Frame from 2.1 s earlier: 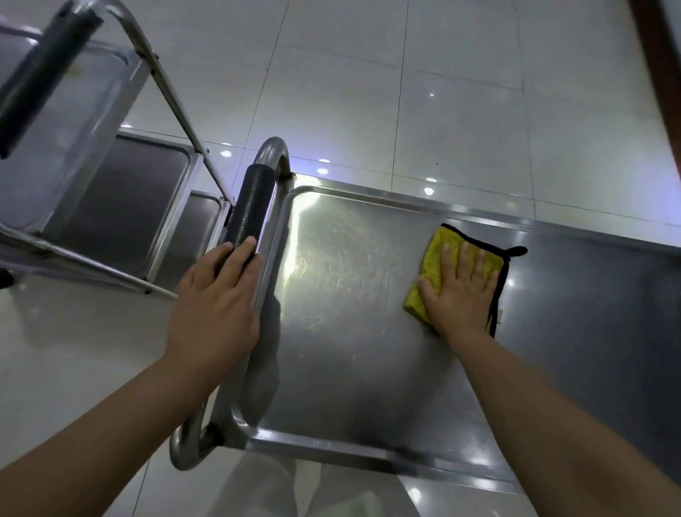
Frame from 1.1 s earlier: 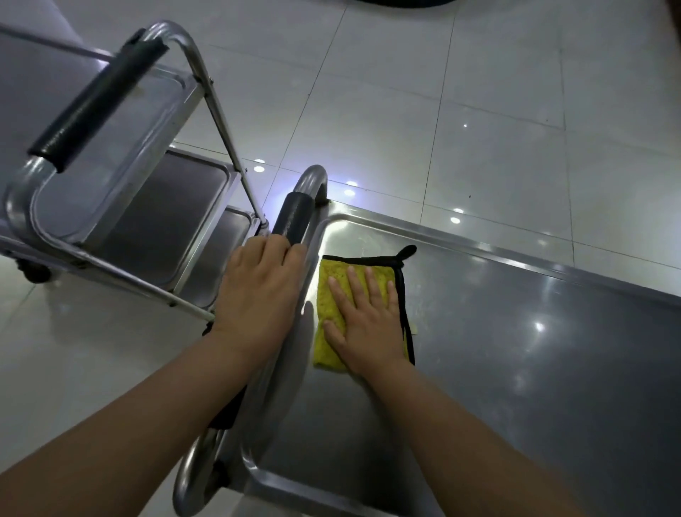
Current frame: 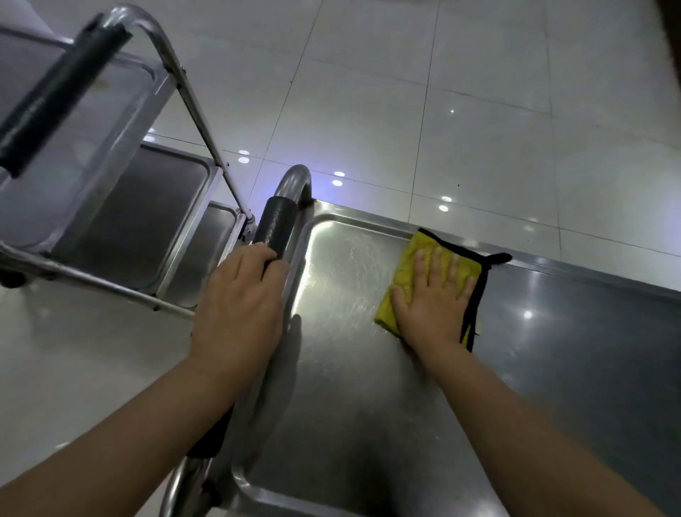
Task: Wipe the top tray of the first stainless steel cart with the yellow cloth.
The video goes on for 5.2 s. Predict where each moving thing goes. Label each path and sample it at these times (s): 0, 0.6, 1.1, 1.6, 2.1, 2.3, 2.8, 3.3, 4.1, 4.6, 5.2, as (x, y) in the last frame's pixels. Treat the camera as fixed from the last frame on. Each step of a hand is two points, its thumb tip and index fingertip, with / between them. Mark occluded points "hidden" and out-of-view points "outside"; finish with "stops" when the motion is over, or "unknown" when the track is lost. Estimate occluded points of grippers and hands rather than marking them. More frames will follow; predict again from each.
yellow cloth with black trim: (435, 290) (345, 257) (494, 292) (537, 314) (555, 319) (621, 330) outside outside (588, 360) (605, 397) outside
left hand: (268, 301)/(273, 274) (265, 286)/(267, 277) (257, 326)/(281, 284) (366, 370)/(381, 345) (492, 382)/(498, 314) (503, 367)/(509, 315) (520, 382)/(522, 330) (541, 400)/(543, 333) (521, 394)/(516, 332) (525, 396)/(523, 338) (558, 428)/(551, 374)
right hand: (397, 286)/(423, 251) (307, 263)/(314, 223) (460, 296)/(465, 254) (497, 308)/(520, 274) (525, 311)/(539, 276) (591, 324)/(603, 288) outside outside (558, 365)/(549, 314) (579, 410)/(561, 359) outside

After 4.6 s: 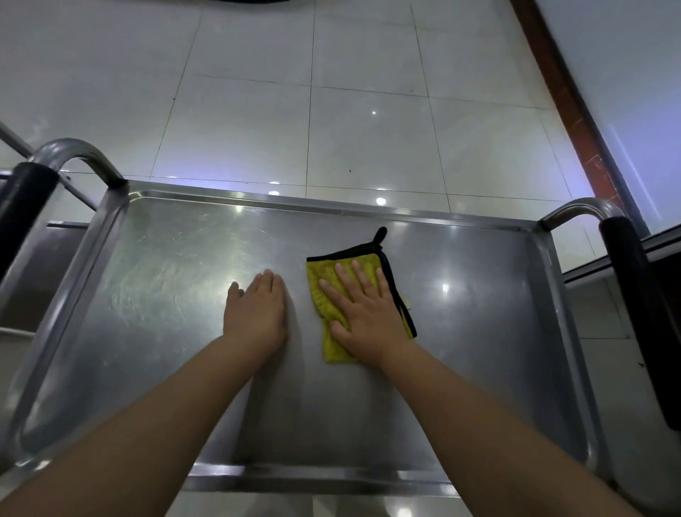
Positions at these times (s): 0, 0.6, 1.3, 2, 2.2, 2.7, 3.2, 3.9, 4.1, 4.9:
yellow cloth with black trim: (358, 304) (502, 307) (519, 335) (343, 307) (291, 317) (354, 343) (502, 343) (459, 372) (411, 368) (295, 381)
left hand: (283, 318)/(276, 266) (321, 342)/(311, 294) (337, 351)/(323, 300) (251, 389)/(242, 325) (242, 389)/(233, 331) (237, 391)/(233, 338) (272, 396)/(265, 333) (274, 408)/(263, 339) (264, 407)/(255, 340) (217, 449)/(219, 380)
right hand: (330, 319)/(322, 280) (478, 317)/(469, 274) (486, 334)/(497, 297) (306, 319)/(316, 273) (254, 335)/(256, 288) (325, 366)/(318, 321) (471, 354)/(472, 312) (420, 376)/(439, 336) (373, 373)/(395, 332) (253, 398)/(271, 347)

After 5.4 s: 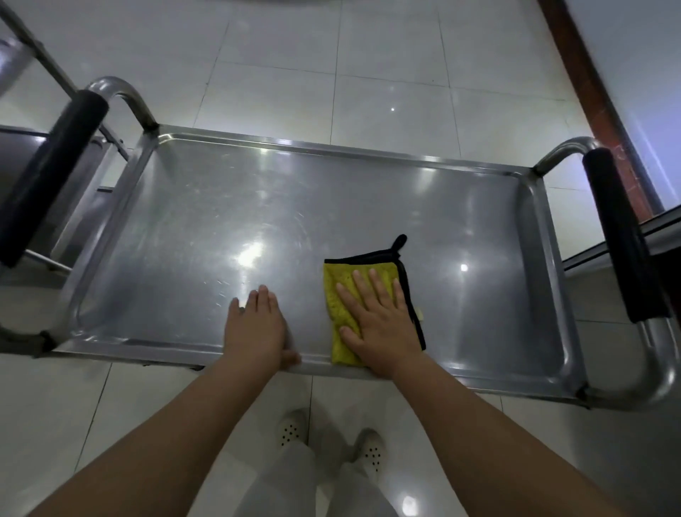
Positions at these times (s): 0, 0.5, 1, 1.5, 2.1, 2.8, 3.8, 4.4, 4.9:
yellow cloth with black trim: (370, 309) (516, 322) (525, 352) (361, 342) (364, 368) (557, 401) (327, 371) (270, 349) (192, 342)
left hand: (299, 352)/(269, 283) (327, 365)/(287, 288) (326, 367)/(289, 292) (278, 373)/(280, 294) (266, 383)/(269, 307) (274, 388)/(279, 309) (193, 393)/(191, 373) (98, 397)/(94, 352) outside
right hand: (343, 325)/(341, 282) (487, 330)/(493, 289) (493, 349)/(507, 316) (327, 351)/(339, 308) (335, 388)/(339, 344) (519, 407)/(537, 358) (280, 416)/(303, 361) (252, 402)/(236, 347) (180, 393)/(155, 340)

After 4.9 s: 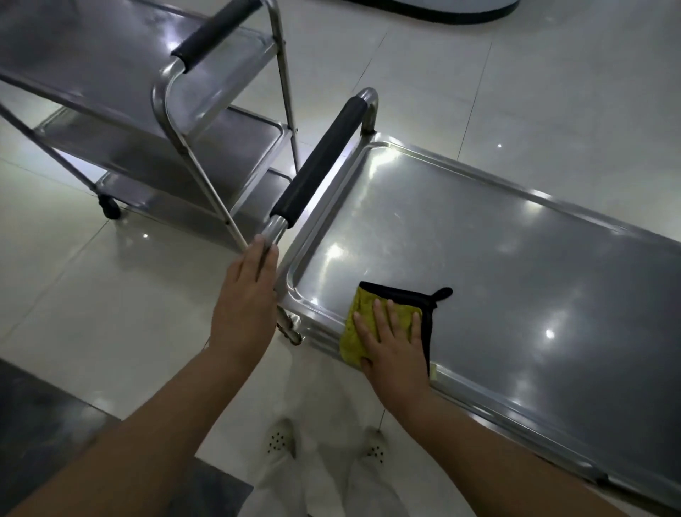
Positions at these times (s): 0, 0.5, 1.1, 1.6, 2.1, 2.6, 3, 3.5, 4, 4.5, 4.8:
yellow cloth with black trim: (387, 328) (321, 296) (399, 337) (559, 411) outside outside outside outside outside outside (653, 233)
left hand: (265, 301)/(269, 252) (240, 298)/(261, 254) (301, 349)/(327, 307) (475, 443)/(495, 408) (602, 496)/(623, 461) outside (666, 387)/outside outside (646, 312)/(669, 265) (615, 269)/(619, 225) (565, 232)/(567, 193)
right hand: (364, 369)/(360, 316) (291, 337)/(297, 285) (385, 368)/(380, 321) (532, 446)/(541, 395) outside outside outside outside outside outside (620, 221)/(642, 198)

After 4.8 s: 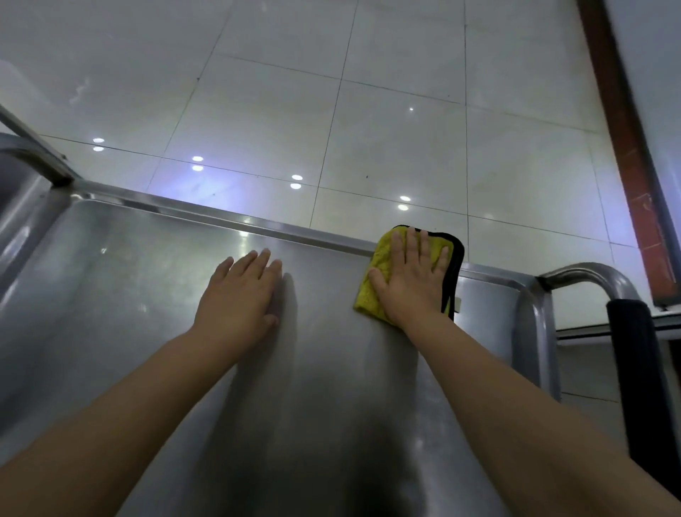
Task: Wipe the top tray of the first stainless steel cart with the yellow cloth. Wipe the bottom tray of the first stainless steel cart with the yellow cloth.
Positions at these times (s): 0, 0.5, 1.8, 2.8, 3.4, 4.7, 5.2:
yellow cloth with black trim: (411, 275) (243, 237) outside outside outside outside outside
left hand: (283, 307)/(283, 251) (84, 346)/(93, 279) outside outside outside outside outside
right hand: (374, 265)/(399, 229) (205, 226)/(232, 189) outside outside outside outside outside

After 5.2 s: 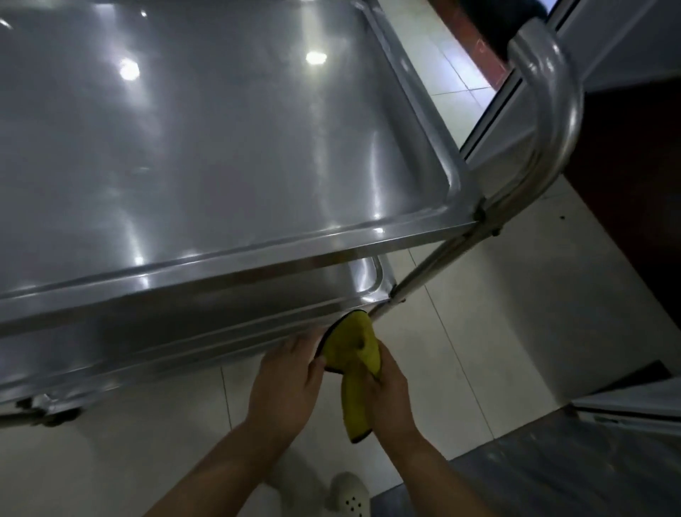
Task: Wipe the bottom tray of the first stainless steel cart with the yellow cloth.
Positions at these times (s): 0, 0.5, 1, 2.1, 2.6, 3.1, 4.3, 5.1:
yellow cloth with black trim: (352, 365) (358, 296) (351, 271) (325, 223) (316, 286) (305, 242) (218, 251) (194, 275)
left hand: (323, 355)/(326, 330) (284, 303)/(277, 270) (281, 306)/(273, 249) (253, 312)/(231, 265) (249, 319)/(232, 276) (235, 321)/(225, 274) (117, 360)/(105, 343) (117, 384)/(114, 341)
right hand: (373, 361)/(367, 331) (346, 307)/(343, 272) (320, 275)/(335, 244) (302, 233)/(298, 208) (304, 305)/(289, 284) (279, 254)/(275, 228) (185, 262)/(188, 233) (163, 288)/(163, 258)

